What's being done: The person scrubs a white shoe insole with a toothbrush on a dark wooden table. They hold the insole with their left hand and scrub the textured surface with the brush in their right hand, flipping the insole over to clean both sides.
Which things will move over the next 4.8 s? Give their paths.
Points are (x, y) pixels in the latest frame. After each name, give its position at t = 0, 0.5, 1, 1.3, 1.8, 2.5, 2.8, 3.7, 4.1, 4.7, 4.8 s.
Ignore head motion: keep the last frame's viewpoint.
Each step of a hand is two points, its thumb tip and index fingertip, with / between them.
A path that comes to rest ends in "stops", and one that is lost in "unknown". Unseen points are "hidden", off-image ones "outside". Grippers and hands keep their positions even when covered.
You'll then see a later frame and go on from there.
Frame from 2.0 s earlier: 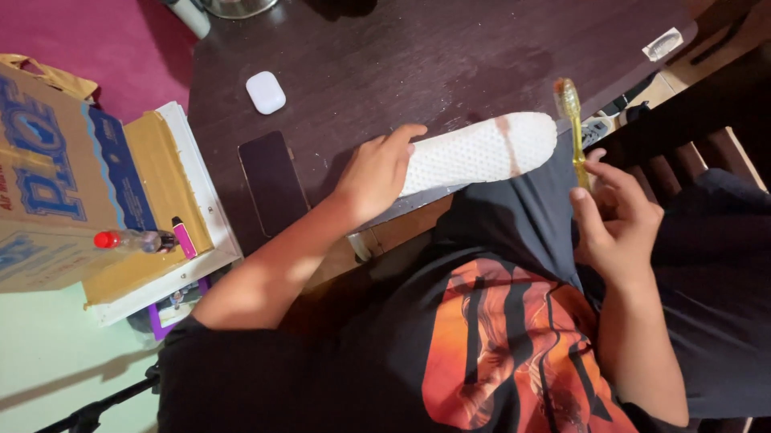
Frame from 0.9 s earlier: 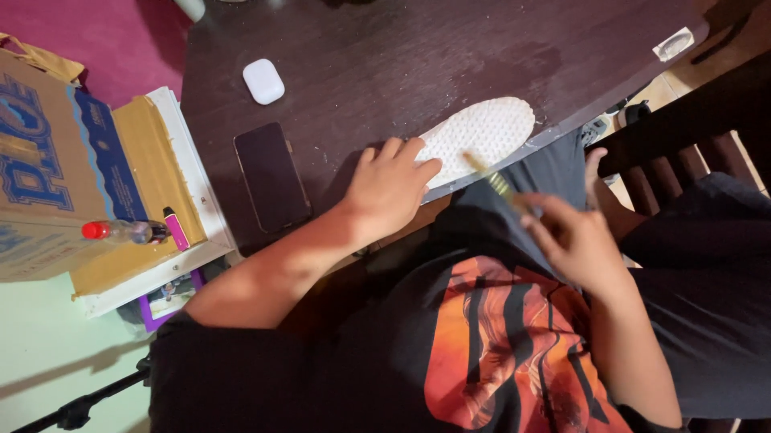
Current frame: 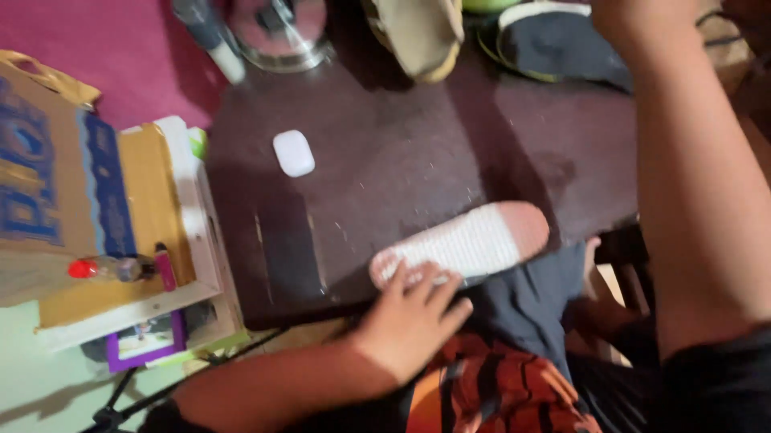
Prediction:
white textured insole: (460, 247) (458, 256) (465, 257) (469, 256) (475, 259) (474, 260) (474, 259) (473, 260) (473, 262) (469, 257) (468, 258)
yellow toothbrush: (583, 72) outside (565, 90) (579, 186) (504, 297) (553, 276) (550, 286) (517, 297) (515, 269) (539, 283) (515, 300)
left hand: (447, 330)/(467, 305) (445, 345)/(465, 318) (438, 361)/(465, 309) (440, 360)/(469, 309) (438, 355)/(469, 312) (436, 361)/(469, 316) (437, 360)/(467, 315) (439, 364)/(464, 318) (440, 367)/(466, 321) (439, 363)/(467, 315) (439, 363)/(467, 315)
right hand: (594, 25)/(584, 24) outside (618, 29)/(610, 38) (599, 243)/(589, 227) (528, 337)/(518, 303) (552, 322)/(547, 293) (563, 336)/(556, 304) (546, 330)/(534, 299) (528, 303)/(524, 270) (562, 327)/(545, 296) (554, 330)/(537, 299)

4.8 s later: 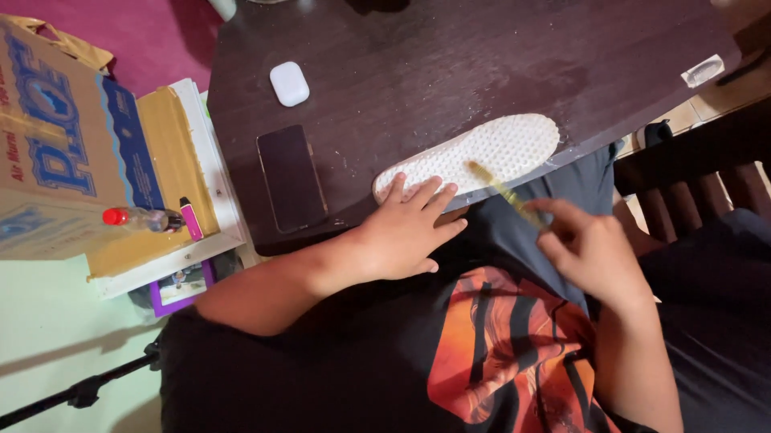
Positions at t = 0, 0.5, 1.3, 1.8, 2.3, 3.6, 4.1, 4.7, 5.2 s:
white textured insole: (467, 160) (468, 162) (473, 156) (483, 151) (485, 149) (484, 148) (485, 148) (494, 141) (501, 133)
yellow toothbrush: (516, 202) (513, 193) (545, 192) (512, 218) (511, 218) (544, 187) (506, 203) (510, 197) (497, 215)
left hand: (434, 269)/(464, 221) (434, 267)/(467, 219) (438, 241)/(445, 182) (447, 244)/(442, 199) (440, 257)/(444, 195) (433, 261)/(437, 202) (433, 261)/(431, 208) (423, 263)/(436, 199) (425, 257)/(442, 192)
right hand: (556, 230)/(540, 199) (544, 236)/(526, 207) (562, 240)/(556, 207) (553, 249)/(534, 219) (543, 251)/(528, 224) (550, 237)/(543, 204) (538, 245)/(527, 213) (535, 242)/(526, 207) (530, 247)/(517, 216)

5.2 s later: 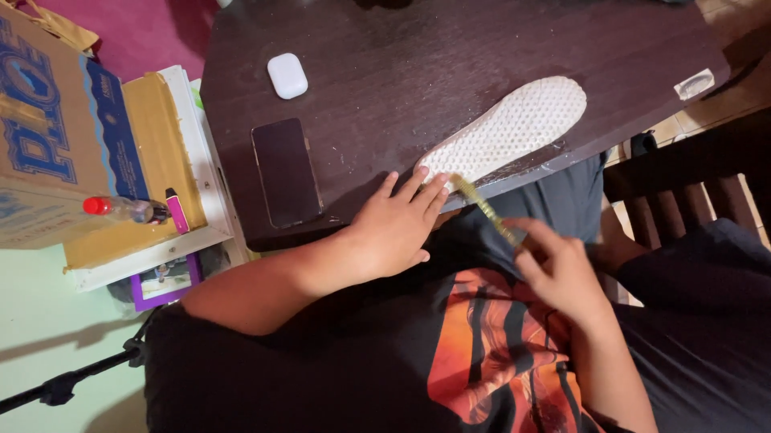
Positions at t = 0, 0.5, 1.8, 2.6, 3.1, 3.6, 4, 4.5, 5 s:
yellow toothbrush: (494, 218) (489, 224) (498, 186) (471, 195) (479, 182) (478, 184) (482, 215) (499, 168) (473, 181)
left hand: (421, 257)/(440, 192) (428, 248)/(440, 187) (422, 241)/(432, 192) (422, 244)/(430, 191) (422, 248)/(429, 197) (423, 248)/(436, 197) (431, 251)/(443, 193) stops
right hand: (525, 250)/(513, 219) (518, 249)/(505, 221) (512, 232)/(501, 200) (503, 222)/(490, 191) (505, 213)/(495, 180) (506, 215)/(499, 184) (509, 245)/(494, 219) (517, 206)/(512, 180) (514, 204)/(498, 173)

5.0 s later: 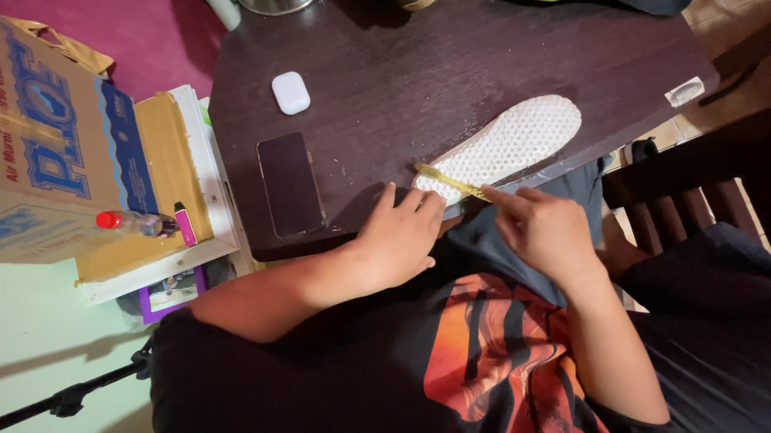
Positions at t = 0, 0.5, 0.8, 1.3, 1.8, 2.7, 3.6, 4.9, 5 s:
yellow toothbrush: (470, 190) (521, 170) (509, 176) (537, 164) (560, 153) (545, 172) (534, 197) (546, 190) (541, 190)
right hand: (510, 211)/(494, 182) (555, 197)/(536, 171) (539, 193)/(532, 184) (560, 190)/(550, 169) (569, 182)/(566, 168) (559, 200)/(551, 179) (546, 230)/(541, 214) (553, 222)/(553, 197) (551, 223)/(550, 197)

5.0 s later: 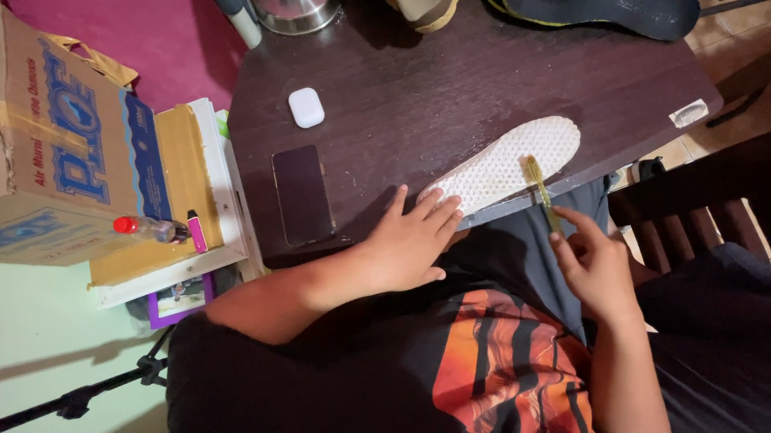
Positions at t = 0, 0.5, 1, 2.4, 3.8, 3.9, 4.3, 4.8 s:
yellow toothbrush: (548, 204) (558, 208) (498, 241) (519, 230) (547, 197) (520, 215) (522, 222) (518, 213)
left hand: (443, 274)/(459, 211) (439, 265)/(447, 211) (438, 265)/(443, 215) (443, 264)/(461, 210) (441, 260)/(460, 210) (440, 260)/(460, 211) (444, 246)/(465, 216) (440, 266)/(464, 214)
right hand: (558, 237)/(557, 212) (563, 244)/(560, 217) (528, 262)/(516, 238) (539, 262)/(529, 241) (555, 236)/(548, 209) (542, 245)/(533, 221) (538, 255)/(534, 226) (532, 252)/(527, 219)

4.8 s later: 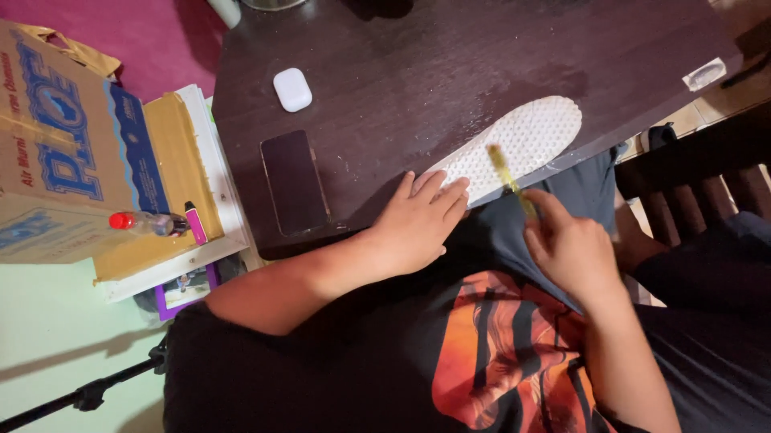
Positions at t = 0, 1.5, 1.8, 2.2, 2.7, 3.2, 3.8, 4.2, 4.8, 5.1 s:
yellow toothbrush: (519, 194) (527, 216) (557, 192) (568, 191) (528, 200) (559, 180) (577, 164) (576, 157) (572, 171) (566, 176)
right hand: (535, 234)/(530, 200) (558, 245)/(543, 217) (572, 226)/(566, 199) (574, 233)/(567, 206) (541, 232)/(536, 206) (576, 214)/(568, 186) (582, 194)/(577, 170) (575, 191)/(571, 169) (569, 202)/(567, 184) (569, 208)/(563, 196)

